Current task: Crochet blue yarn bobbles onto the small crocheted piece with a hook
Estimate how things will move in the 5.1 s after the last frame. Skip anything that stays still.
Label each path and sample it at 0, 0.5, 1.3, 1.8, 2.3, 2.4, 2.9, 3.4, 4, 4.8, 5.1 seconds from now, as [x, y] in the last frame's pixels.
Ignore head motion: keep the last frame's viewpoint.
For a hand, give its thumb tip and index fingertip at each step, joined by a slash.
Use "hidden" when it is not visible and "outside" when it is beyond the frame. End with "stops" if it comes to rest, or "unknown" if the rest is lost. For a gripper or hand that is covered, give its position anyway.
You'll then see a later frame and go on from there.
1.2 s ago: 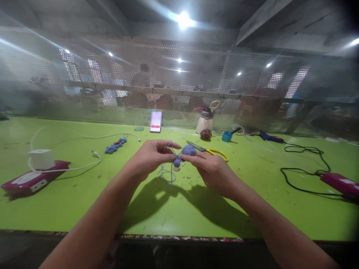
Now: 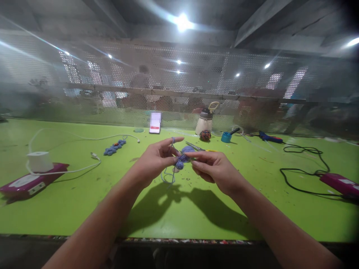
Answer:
small blue crocheted piece: [179, 163] [180, 164] [184, 156] [183, 160] [183, 160] [183, 161] [181, 160] [181, 160] [182, 160] [186, 162] [187, 161]
green-handled crochet hook: [190, 158] [190, 158] [197, 169] [197, 157] [204, 155] [204, 155] [205, 157] [204, 157] [203, 156] [198, 156] [199, 155]
left hand: [185, 159]/[184, 138] [187, 161]/[183, 139] [184, 159]/[189, 144] [187, 156]/[183, 137] [185, 156]/[182, 137] [185, 156]/[182, 137] [184, 155]/[182, 138] [184, 155]/[184, 139] [185, 155]/[185, 141] [190, 159]/[177, 131] [189, 160]/[172, 123]
right hand: [190, 164]/[182, 156] [190, 165]/[182, 156] [187, 162]/[184, 158] [194, 159]/[188, 148] [200, 159]/[191, 153] [200, 159]/[191, 153] [201, 160]/[193, 156] [201, 160]/[192, 156] [200, 162]/[193, 157] [195, 159]/[186, 148] [197, 159]/[187, 149]

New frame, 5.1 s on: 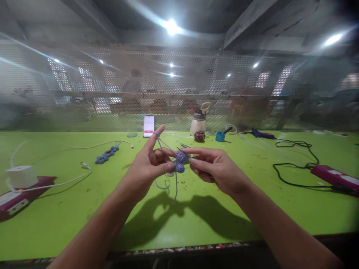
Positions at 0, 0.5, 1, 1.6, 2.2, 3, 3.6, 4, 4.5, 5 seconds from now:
small blue crocheted piece: [179, 164] [178, 167] [178, 168] [178, 170] [178, 170] [178, 162] [172, 170] stops
green-handled crochet hook: [191, 158] [188, 161] [187, 161] [185, 164] [185, 164] [188, 168] [189, 161] [194, 161] stops
left hand: [180, 164]/[163, 127] [180, 167]/[163, 134] [173, 157]/[166, 137] [185, 176]/[170, 138] [184, 166]/[166, 139] [182, 163]/[160, 129] [181, 163]/[157, 130] [180, 162]/[153, 129] [179, 163]/[158, 130] [181, 162]/[152, 126]
right hand: [189, 161]/[179, 152] [186, 167]/[176, 159] [188, 167]/[177, 159] [185, 169]/[175, 162] [184, 167]/[175, 160] [180, 162]/[177, 156] [187, 164]/[179, 154] [191, 164]/[182, 158] [193, 164]/[183, 161] [192, 163]/[183, 162]

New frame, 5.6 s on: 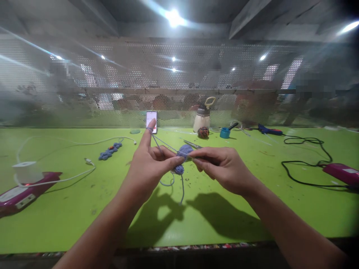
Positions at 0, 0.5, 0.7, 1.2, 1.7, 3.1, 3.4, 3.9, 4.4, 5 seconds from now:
small blue crocheted piece: [178, 168] [178, 169] [177, 169] [171, 167] [173, 168] [176, 163] [172, 161] [181, 168] [184, 167] [182, 164]
green-handled crochet hook: [197, 158] [203, 158] [204, 158] [204, 159] [201, 161] [200, 156] [200, 156] [196, 161] [199, 167] [192, 162]
left hand: [186, 160]/[152, 123] [187, 160]/[154, 122] [186, 160]/[158, 124] [180, 158]/[167, 128] [181, 160]/[174, 131] [182, 155]/[167, 125] [178, 154]/[171, 127] [187, 164]/[185, 142] [192, 168]/[186, 141] [185, 166]/[180, 132]
right hand: [193, 162]/[186, 160] [198, 159]/[189, 158] [200, 159]/[191, 158] [201, 162]/[191, 161] [200, 166]/[191, 163] [195, 159]/[192, 156] [198, 162]/[194, 160] [192, 159]/[186, 152] [188, 157]/[183, 155] [187, 162]/[182, 159]

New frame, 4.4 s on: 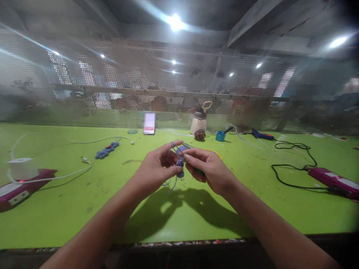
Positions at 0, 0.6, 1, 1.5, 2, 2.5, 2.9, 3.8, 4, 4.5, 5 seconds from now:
small blue crocheted piece: [180, 167] [178, 164] [179, 163] [168, 159] [178, 161] [171, 163] [175, 168] [179, 171] [182, 175] [172, 167] [163, 164]
green-handled crochet hook: [194, 167] [187, 162] [193, 167] [197, 158] [194, 168] [200, 156] [192, 157] [193, 162] [191, 166] [188, 159] [193, 159]
left hand: [187, 168]/[183, 143] [181, 166]/[177, 134] [184, 163]/[177, 137] [172, 156]/[172, 134] [179, 167]/[187, 141] [173, 159]/[175, 132] [179, 168]/[186, 149] [182, 169]/[179, 134] [187, 174]/[175, 131] [176, 167]/[163, 127] [166, 159]/[160, 124]
right hand: [184, 157]/[179, 156] [183, 162]/[178, 159] [184, 156]/[179, 154] [190, 159]/[182, 158] [183, 159]/[183, 163] [190, 158]/[186, 158] [188, 156]/[186, 160] [188, 154]/[186, 158] [185, 156]/[183, 157] [185, 161]/[180, 155] [187, 161]/[181, 160]

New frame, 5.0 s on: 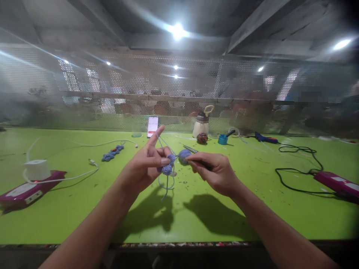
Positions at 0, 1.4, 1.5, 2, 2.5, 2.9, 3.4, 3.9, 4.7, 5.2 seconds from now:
small blue crocheted piece: [167, 166] [183, 168] [182, 168] [183, 172] [181, 175] [182, 169] [184, 169] [180, 171] stops
green-handled crochet hook: [195, 161] [196, 164] [196, 165] [194, 172] [188, 164] [197, 170] [197, 174] [194, 173] [193, 176] [192, 176]
left hand: [170, 162]/[164, 128] [183, 174]/[178, 145] [183, 174]/[178, 145] [184, 179]/[186, 151] [183, 181]/[188, 156] [180, 171]/[184, 152] [182, 169]/[182, 149] [183, 168]/[183, 151] [184, 168]/[185, 152] [185, 168]/[184, 148]
right hand: [190, 164]/[184, 163] [186, 159]/[190, 164] [186, 159]/[190, 165] [181, 163]/[187, 169] [180, 165]/[184, 169] [184, 160]/[189, 167] [182, 163]/[188, 169] [183, 163]/[189, 169] [182, 166]/[188, 171] [181, 167]/[187, 171]

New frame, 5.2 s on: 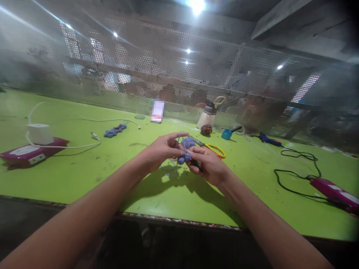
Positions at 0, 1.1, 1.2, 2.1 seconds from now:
small blue crocheted piece: [184, 158] [198, 147] [213, 132] [279, 154]
green-handled crochet hook: [195, 162] [208, 152] [223, 140] [291, 163]
left hand: [189, 154]/[189, 134] [164, 137]/[160, 121] [154, 130]/[147, 117] unknown
right hand: [185, 152]/[190, 157] [201, 139]/[204, 145] [220, 128]/[223, 133] [285, 153]/[290, 151]

